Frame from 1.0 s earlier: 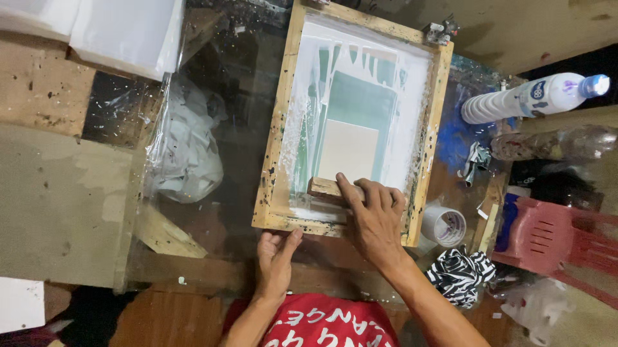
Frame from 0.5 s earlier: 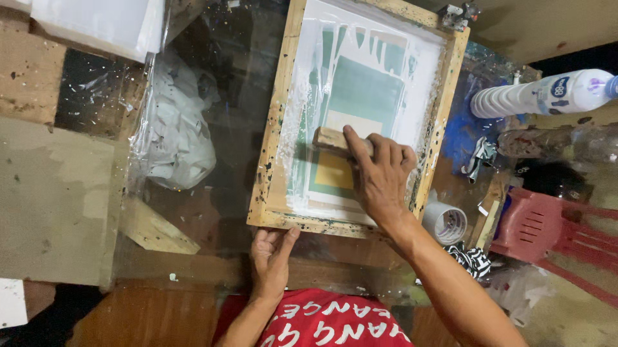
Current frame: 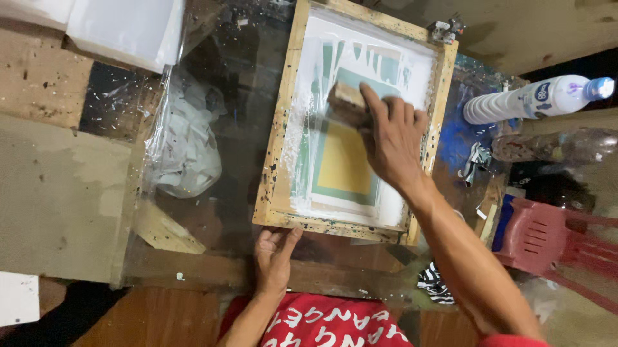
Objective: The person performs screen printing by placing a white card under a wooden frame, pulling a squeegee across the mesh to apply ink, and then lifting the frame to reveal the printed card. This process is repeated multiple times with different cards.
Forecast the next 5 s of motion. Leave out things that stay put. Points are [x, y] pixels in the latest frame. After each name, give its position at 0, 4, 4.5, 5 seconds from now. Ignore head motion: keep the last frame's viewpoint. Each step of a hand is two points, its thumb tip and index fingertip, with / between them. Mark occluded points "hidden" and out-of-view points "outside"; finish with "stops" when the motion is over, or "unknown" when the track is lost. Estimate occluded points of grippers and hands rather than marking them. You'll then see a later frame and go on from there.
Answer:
wooden screen printing frame: [355, 120] hidden [445, 103] [361, 125]
wooden squeegee: [365, 106] hidden [507, 180] [400, 119]
white card: hidden [270, 153] [112, 191] [112, 191]
left hand: [297, 230]/[289, 219] [223, 125]/[222, 120] [166, 218]/[124, 187] [307, 265]/[286, 233]

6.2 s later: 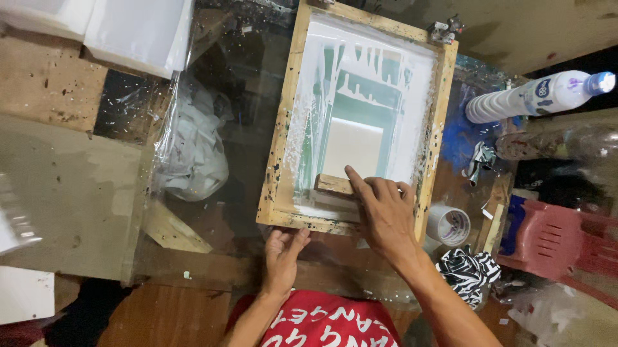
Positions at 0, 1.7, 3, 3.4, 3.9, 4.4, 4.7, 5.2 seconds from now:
wooden screen printing frame: [357, 121] [439, 37] [523, 39] [526, 66] [393, 114] [359, 123] [359, 126] [355, 118]
wooden squeegee: [351, 189] outside outside outside [414, 197] [358, 170] [369, 76] [344, 182]
white card: hidden [355, 156] [357, 164] [240, 165] [167, 178] [167, 178] [167, 178] hidden
left hand: [303, 232]/[299, 230] [344, 108]/[342, 100] [351, 121]/[350, 124] [202, 119]/[203, 114] [316, 265]/[290, 234] [310, 253]/[293, 236] [306, 245]/[293, 237] [296, 230]/[292, 223]
right hand: [364, 205]/[351, 169] outside outside outside [437, 220]/[438, 186] [374, 175]/[362, 150] [380, 99]/[372, 60] [355, 199]/[343, 168]

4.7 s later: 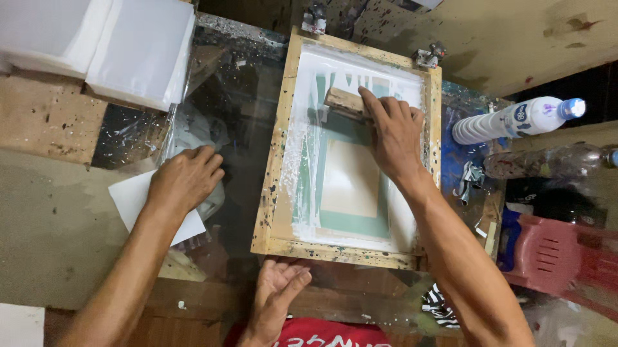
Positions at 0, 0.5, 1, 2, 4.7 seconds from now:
wooden squeegee: [360, 106] [341, 208] [348, 184] [342, 205] hidden
left hand: [305, 272]/[291, 264] [294, 256]/[290, 249] [298, 257]/[292, 245] [298, 258]/[294, 250] [258, 146]/[261, 147]
right hand: [372, 127]/[363, 92] [352, 224]/[340, 195] [352, 202]/[344, 174] [357, 216]/[340, 191] unknown

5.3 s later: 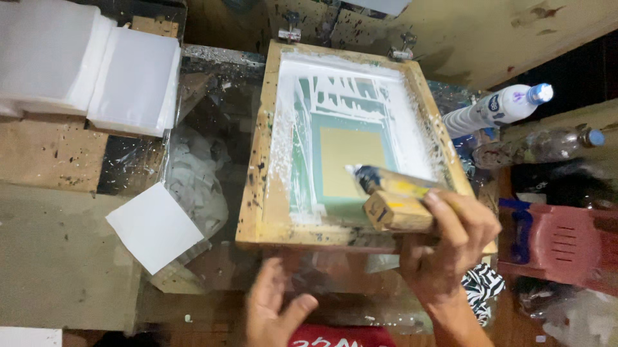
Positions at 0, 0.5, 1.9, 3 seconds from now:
wooden screen printing frame: [352, 140] [341, 156] stops
wooden squeegee: [406, 204] [345, 107] [332, 188] [331, 212]
left hand: [299, 292]/[267, 262] [310, 289]/[295, 273] [304, 264]/[301, 262] [304, 263]/[300, 263]
right hand: [422, 220]/[433, 197] [359, 124]/[347, 102] [344, 196]/[330, 176] [345, 223]/[329, 201]

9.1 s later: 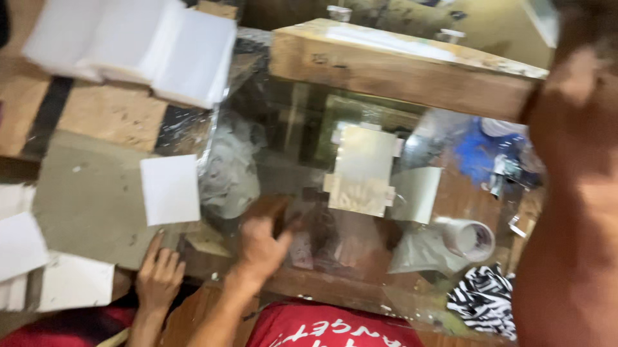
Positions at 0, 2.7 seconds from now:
wooden screen printing frame: [410, 60] [418, 30]
left hand: [293, 219]/[286, 198] [357, 249]/[361, 230]
right hand: [575, 21]/[562, 37] [593, 32]/[585, 34]

